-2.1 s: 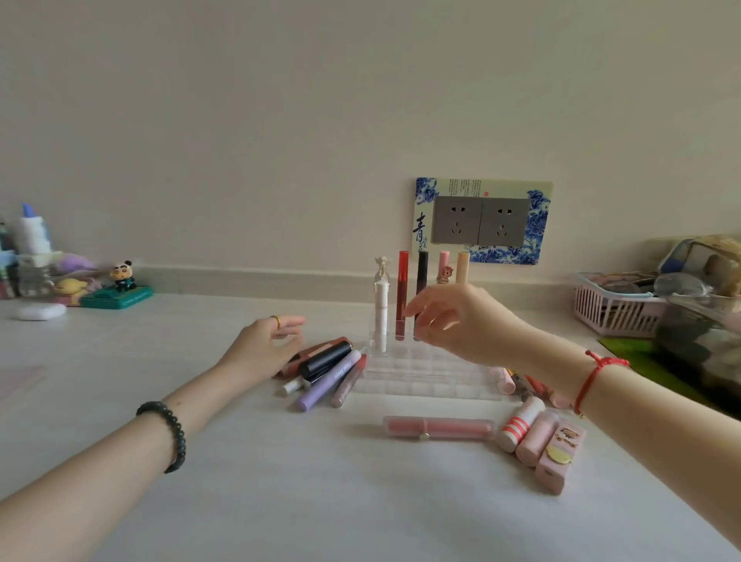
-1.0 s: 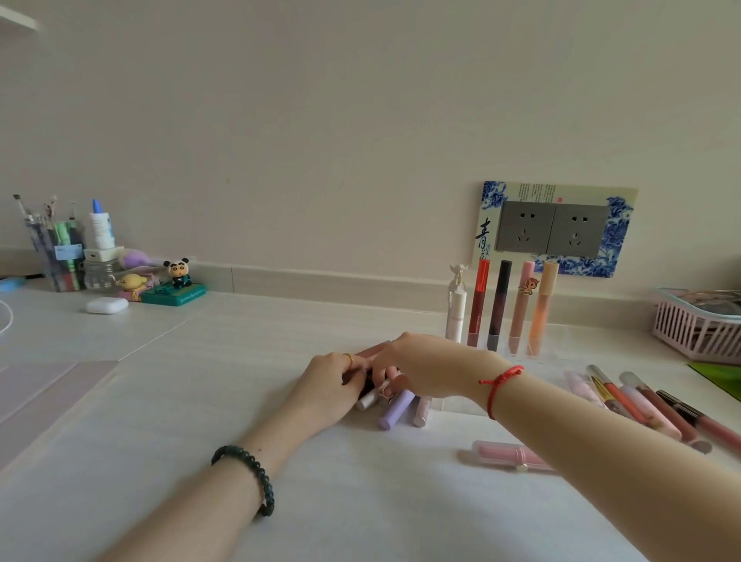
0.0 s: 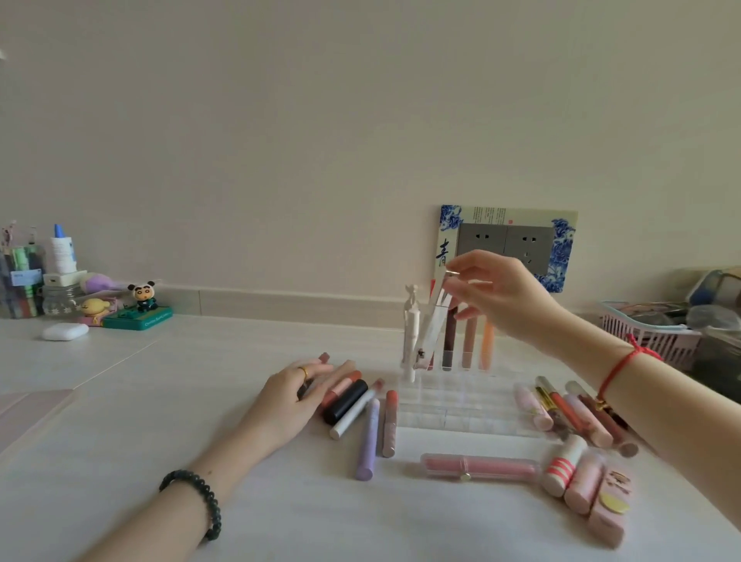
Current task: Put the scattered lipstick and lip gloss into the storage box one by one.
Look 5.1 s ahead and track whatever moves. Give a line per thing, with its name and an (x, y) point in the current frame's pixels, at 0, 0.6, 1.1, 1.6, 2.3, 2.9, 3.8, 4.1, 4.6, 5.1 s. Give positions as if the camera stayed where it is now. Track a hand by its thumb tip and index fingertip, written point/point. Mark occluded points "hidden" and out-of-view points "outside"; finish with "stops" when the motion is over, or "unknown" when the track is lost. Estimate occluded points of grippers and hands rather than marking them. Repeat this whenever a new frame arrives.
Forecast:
clear lip gloss with silver cap: (434, 319) (526, 316) (520, 308) (516, 329) stops
slim white lipstick tube: (354, 411) (354, 411) (354, 411) (354, 411) (354, 411) (354, 411) (354, 411) (353, 417) (350, 425) (345, 393)
left hand: (329, 375)/(337, 362) (316, 383)/(326, 358) (442, 340)/(460, 329) (518, 352)/(505, 317) (525, 354)/(513, 318) (514, 354)/(500, 315) (325, 365)/(338, 346) (326, 389)/(339, 369) (320, 395)/(335, 379) (334, 392)/(345, 379)
right hand: (442, 281)/(438, 267) (530, 278)/(526, 271) (521, 274)/(517, 268) (514, 300)/(510, 290) (511, 321)/(512, 300) (532, 307)/(528, 286) (372, 381)/(358, 367) (356, 412)/(333, 401) (352, 417)/(330, 418) (344, 389)/(333, 380)

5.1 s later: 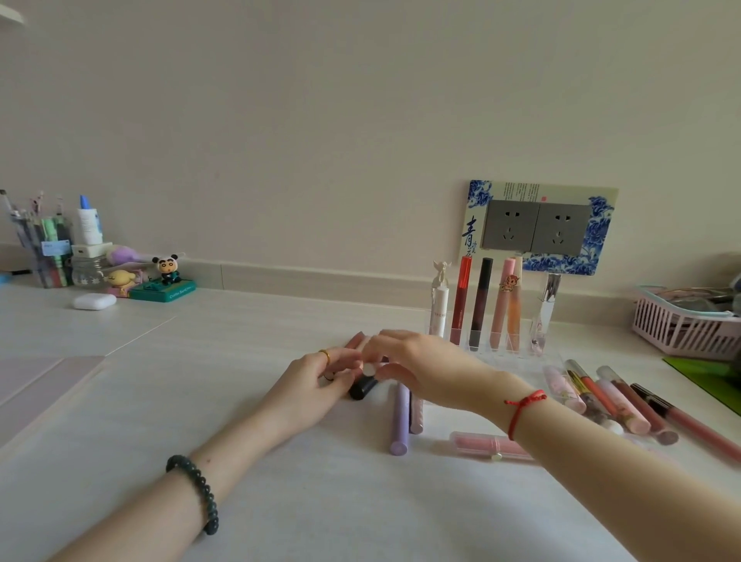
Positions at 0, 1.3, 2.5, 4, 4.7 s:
slim white lipstick tube: (370, 369) (472, 291) (468, 306) (476, 303) (476, 303)
left hand: (360, 368)/(371, 355) (467, 294)/(478, 280) (464, 310)/(463, 286) (459, 276)/(458, 264) (404, 429)/(393, 394)
right hand: (371, 365)/(360, 355) (468, 282)/(473, 263) (459, 306)/(462, 289) (478, 278)/(485, 261) (403, 396)/(379, 377)

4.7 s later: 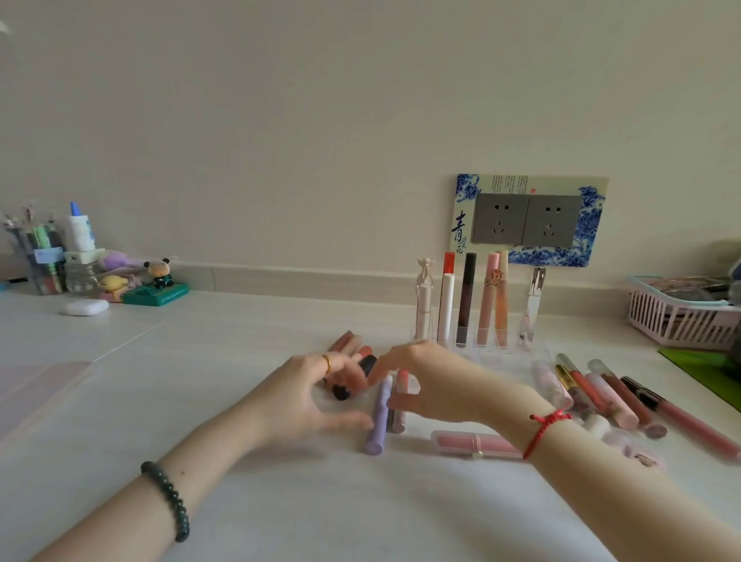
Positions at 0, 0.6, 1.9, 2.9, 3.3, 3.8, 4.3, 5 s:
lavender lipstick tube: (380, 415) (374, 421) (477, 288) (475, 316) (475, 315) (474, 317) (474, 318) (508, 311)
left hand: (381, 429)/(371, 393) (369, 454)/(363, 404) (474, 302)/(476, 289) (463, 325)/(468, 304) (463, 324)/(465, 301) (458, 326)/(469, 307) (457, 325)/(466, 306) (592, 346)/(593, 328)
right hand: (385, 395)/(361, 377) (373, 419)/(356, 411) (474, 293)/(468, 277) (469, 317)/(464, 297) (467, 317)/(465, 299) (467, 320)/(464, 302) (467, 321)/(463, 301) (589, 290)/(588, 280)

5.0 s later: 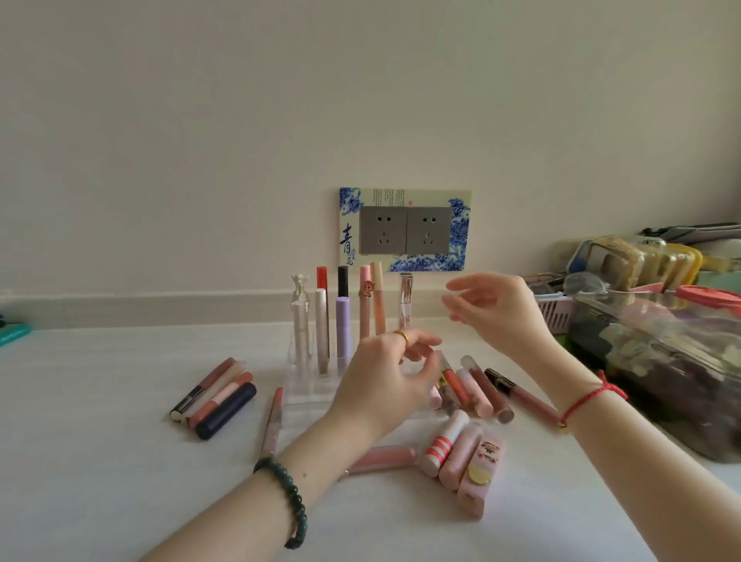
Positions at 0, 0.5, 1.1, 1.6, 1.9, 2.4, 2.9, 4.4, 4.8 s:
brown-red lip gloss with frosted cap: (487, 389) (486, 381) (485, 372) (491, 350) (438, 313) (371, 308) (369, 309) (366, 329) (376, 313)
left hand: (442, 348)/(444, 330) (513, 402)/(490, 375) (526, 410)/(495, 378) (489, 347)/(454, 318) (427, 315)/(423, 299) (355, 319)/(372, 299) (356, 338)/(366, 301) (358, 348)/(366, 315) (373, 339)/(370, 307)
right hand: (443, 295)/(445, 286) (482, 370)/(487, 369) (488, 392)/(495, 391) (485, 371)/(478, 364) (429, 335)/(427, 319) (371, 321)/(367, 308) (370, 321)/(366, 308) (375, 333)/(374, 325) (435, 299)/(441, 281)

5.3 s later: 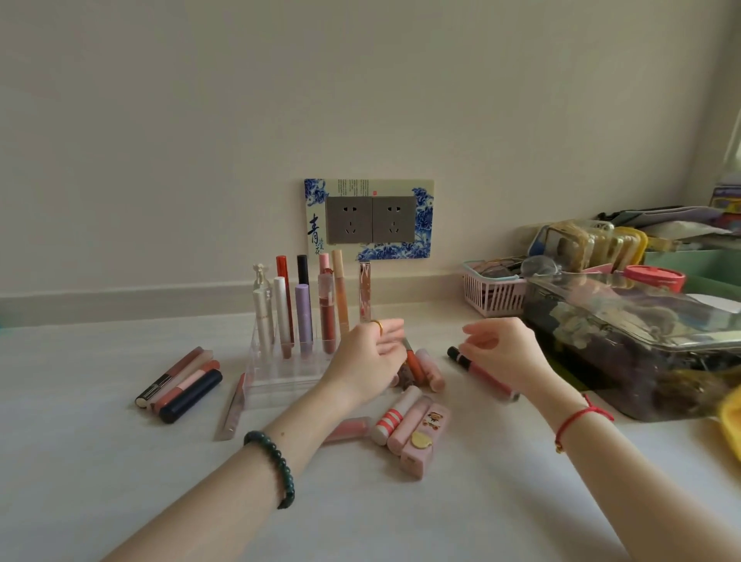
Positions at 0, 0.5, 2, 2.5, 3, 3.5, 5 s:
pink lip gloss with black cap: (483, 373) (474, 363) (346, 292) (347, 293) (346, 301) stops
left hand: (403, 343)/(403, 315) (463, 365)/(462, 348) (340, 321)/(346, 284) (343, 319)/(344, 283) (345, 329)/(344, 294) (349, 335)/(346, 301) (310, 329)/(312, 301)
right hand: (460, 345)/(464, 324) (474, 366)/(467, 356) (347, 296)/(350, 275) (346, 295)/(349, 275) (344, 304)/(349, 285) (347, 314)/(351, 294) (359, 271)/(368, 247)

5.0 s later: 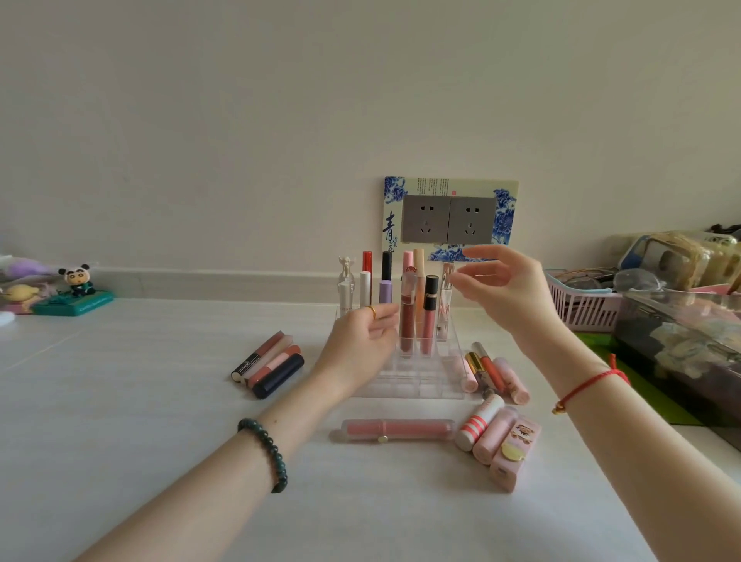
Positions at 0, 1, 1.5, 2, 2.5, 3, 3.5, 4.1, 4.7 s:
rose lip gloss with black and gold cap: (257, 356) (257, 356) (245, 356) (249, 351) (293, 281) (424, 278) (455, 285) (451, 304) (448, 308)
left hand: (396, 325)/(397, 298) (241, 360)/(246, 337) (237, 357)/(248, 344) (239, 347)/(235, 335) (284, 263)/(287, 252) (425, 281)/(425, 271) (449, 303)/(458, 282) (447, 318)/(446, 292) (444, 320)/(445, 296)
right hand: (452, 272)/(461, 248) (281, 354)/(266, 336) (264, 342)/(241, 344) (258, 347)/(243, 345) (284, 276)/(284, 270) (416, 268)/(419, 248) (449, 278)/(451, 263) (447, 305)/(446, 285) (445, 311)/(444, 291)

